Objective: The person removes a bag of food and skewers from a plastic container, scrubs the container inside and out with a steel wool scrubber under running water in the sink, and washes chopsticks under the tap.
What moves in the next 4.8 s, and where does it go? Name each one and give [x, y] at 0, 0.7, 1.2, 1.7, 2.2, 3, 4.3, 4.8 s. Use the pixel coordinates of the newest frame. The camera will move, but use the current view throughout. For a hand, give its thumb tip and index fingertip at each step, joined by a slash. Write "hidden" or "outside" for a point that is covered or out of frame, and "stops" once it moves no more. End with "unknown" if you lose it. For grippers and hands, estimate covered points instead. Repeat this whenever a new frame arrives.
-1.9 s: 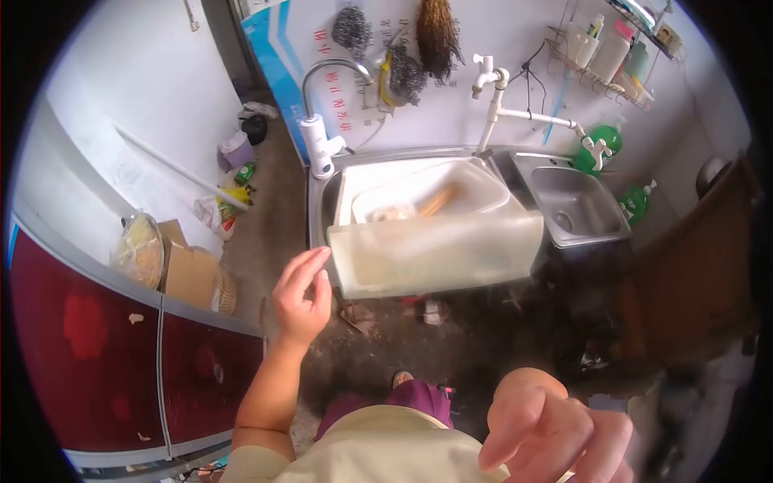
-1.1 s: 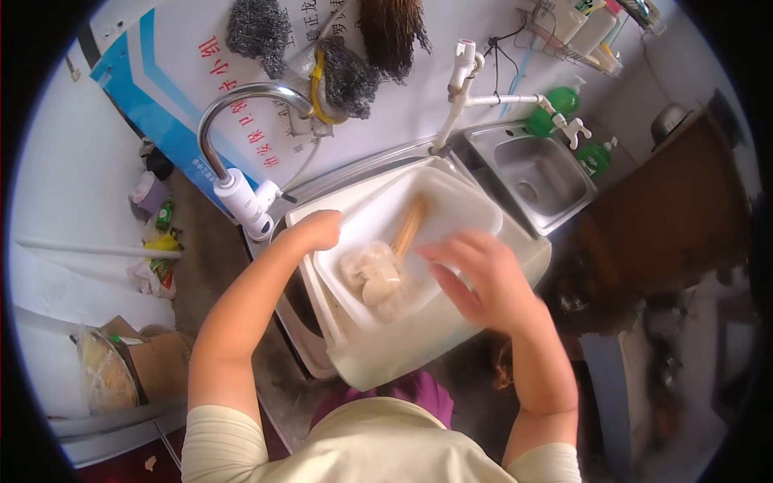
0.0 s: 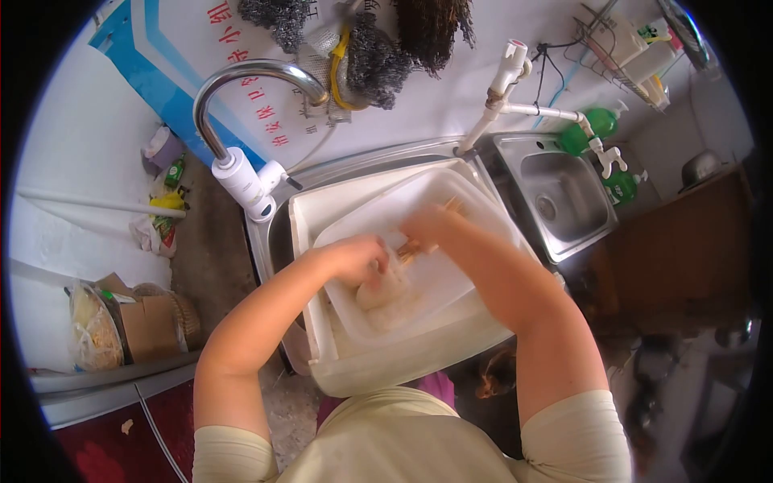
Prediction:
clear plastic bag of food: [384, 287] [381, 281] [387, 291] [348, 227] [310, 227] [198, 337] [369, 266] [375, 278]
bundle of bamboo skewers: [429, 232] [432, 228] [430, 198] [417, 182] [401, 174] [441, 177] [466, 201] [469, 206]
left hand: [373, 286]/[378, 271] [368, 279]/[383, 254] [378, 303]/[409, 281] [340, 225]/[332, 212] [292, 219]/[275, 187] [179, 337]/[152, 304] [357, 272]/[365, 238] [343, 314]/[331, 295]
right hand: [428, 248]/[409, 238] [439, 236]/[430, 232] [441, 207]/[434, 201] [438, 196]/[425, 185] [411, 195]/[404, 171] [451, 197]/[446, 183] [467, 224]/[470, 214] [471, 226]/[472, 215]

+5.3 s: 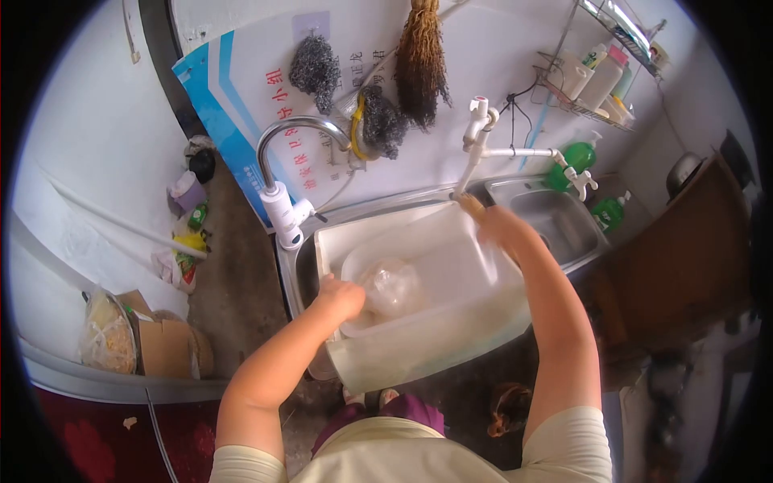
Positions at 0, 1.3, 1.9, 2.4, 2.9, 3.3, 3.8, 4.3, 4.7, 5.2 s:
white plastic tray: [419, 268] [373, 321] [211, 432] outside outside outside hidden hidden hidden hidden
clear plastic bag of food: [389, 287] [311, 366] outside outside outside hidden hidden hidden hidden hidden
bundle of bamboo skewers: [481, 215] [518, 276] [257, 420] outside outside hidden hidden hidden hidden hidden
left hand: [349, 310]/[349, 307] [249, 390]/[254, 357] outside outside outside outside unknown
right hand: [483, 240]/[489, 231] [491, 293]/[485, 267] [228, 393]/[236, 392] outside outside unknown

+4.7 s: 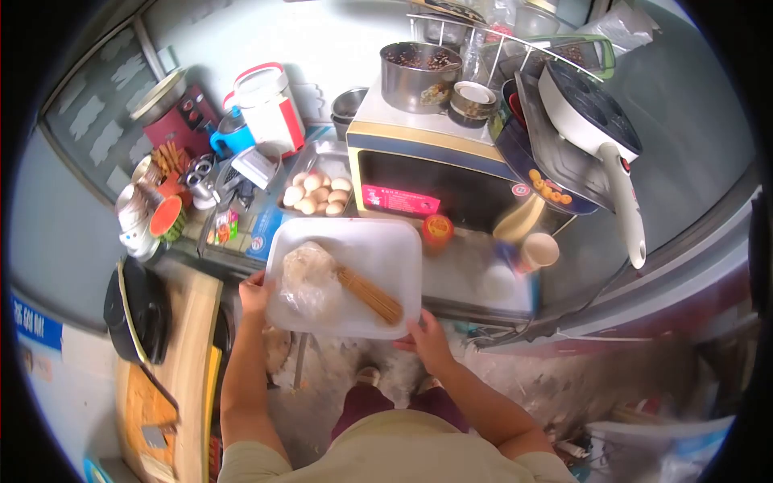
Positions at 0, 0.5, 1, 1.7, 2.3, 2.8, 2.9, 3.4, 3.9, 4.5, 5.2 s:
white plastic tray: [344, 277] [365, 263] [365, 263] hidden hidden hidden hidden hidden hidden hidden hidden
clear plastic bag of food: [309, 278] [313, 259] hidden hidden hidden hidden hidden hidden hidden hidden hidden
left hand: [273, 282]/[270, 272] [336, 307]/[342, 286] outside outside [662, 482]/[663, 477] [671, 473]/[668, 476] [672, 474]/[669, 477] [660, 473]/[658, 471] [658, 472]/[658, 467] [661, 477]/[660, 474] outside/[664, 477]
right hand: [410, 321]/[409, 310] [440, 338]/[426, 338] [572, 475]/[565, 467] outside unknown

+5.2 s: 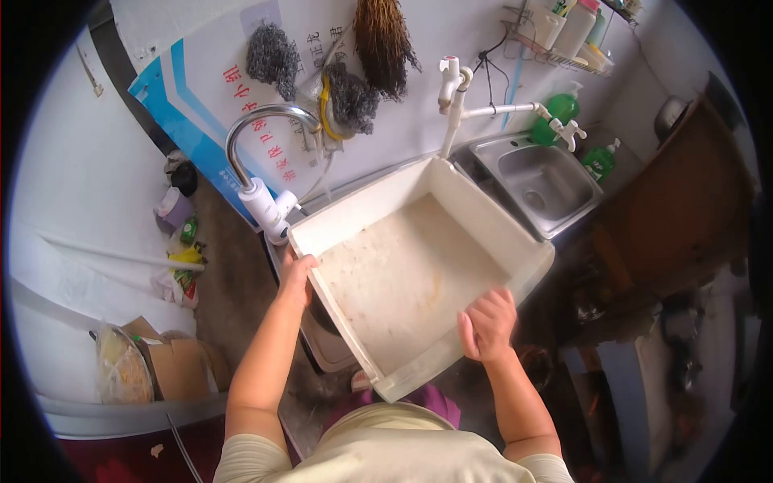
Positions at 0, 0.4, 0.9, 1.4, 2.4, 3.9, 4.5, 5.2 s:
large white plastic freezer drawer: [413, 272] [414, 264] [416, 263] [423, 269] [425, 286] [400, 284] [413, 279] [411, 274]
left hand: [315, 263]/[307, 235] [318, 249]/[311, 223] [319, 252]/[312, 224] [325, 249]/[322, 230] [320, 275]/[331, 265] [270, 270]/[284, 282] [295, 294]/[298, 283] [373, 308]/[370, 283]
right hand: [463, 314]/[472, 322] [454, 310]/[462, 319] [453, 309]/[460, 317] [470, 295]/[478, 306] [422, 224]/[447, 244] [539, 272]/[544, 263] [529, 367]/[542, 350] [444, 377]/[461, 347]

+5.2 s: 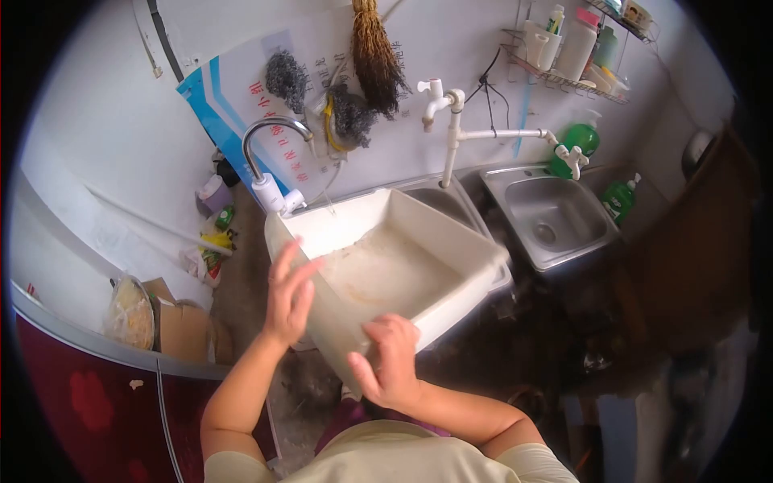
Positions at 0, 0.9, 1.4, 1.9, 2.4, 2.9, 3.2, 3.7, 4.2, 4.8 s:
dark steel wool scrubber: [350, 117] [350, 117] [340, 117] [355, 169] [356, 265] [353, 292] [354, 298] [342, 274] [391, 243] [384, 253]
left hand: [310, 280]/[314, 260] [302, 214]/[320, 215] [316, 153]/[319, 152] [330, 219]/[333, 208] [304, 271]/[291, 243] [311, 269]/[302, 242] [312, 269]/[305, 241] stops
right hand: [351, 354]/[366, 327] [355, 166]/[352, 147] [342, 107]/[353, 102] [346, 155]/[346, 143] [369, 268]/[353, 255] [362, 293]/[346, 291] [359, 300]/[342, 297] [346, 285]/[338, 284] [400, 255]/[394, 248] [399, 273]/[386, 270]

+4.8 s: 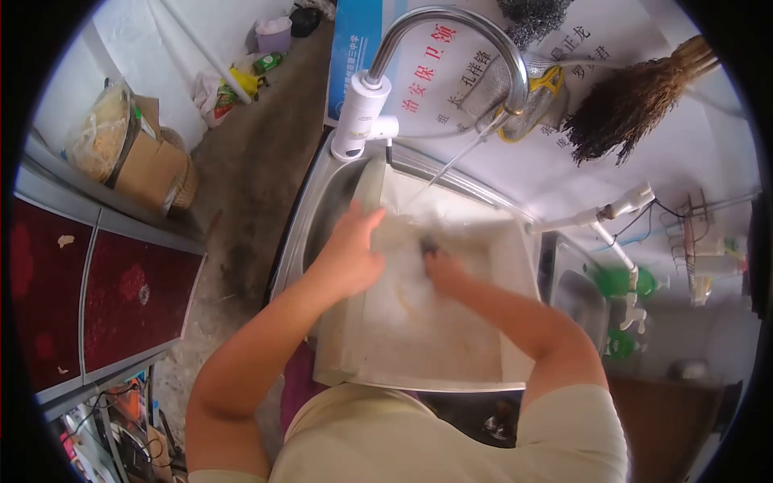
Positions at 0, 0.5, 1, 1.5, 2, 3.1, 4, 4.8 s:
dark steel wool scrubber: [429, 250] [444, 278] [477, 249] [480, 261] [409, 264] [368, 358] [385, 353] [434, 348]
left hand: [365, 254]/[379, 209] [365, 257]/[380, 211] [365, 256]/[380, 211] [365, 257]/[379, 213] [364, 257]/[381, 212] [368, 259]/[388, 215] [373, 260]/[395, 215] [372, 260]/[396, 220]
right hand: [431, 287]/[420, 271] [454, 306]/[443, 295] [475, 274]/[476, 267] [480, 294]/[478, 272] [428, 292]/[414, 275] [389, 365]/[360, 358] [426, 363]/[387, 355] [449, 368]/[428, 336]

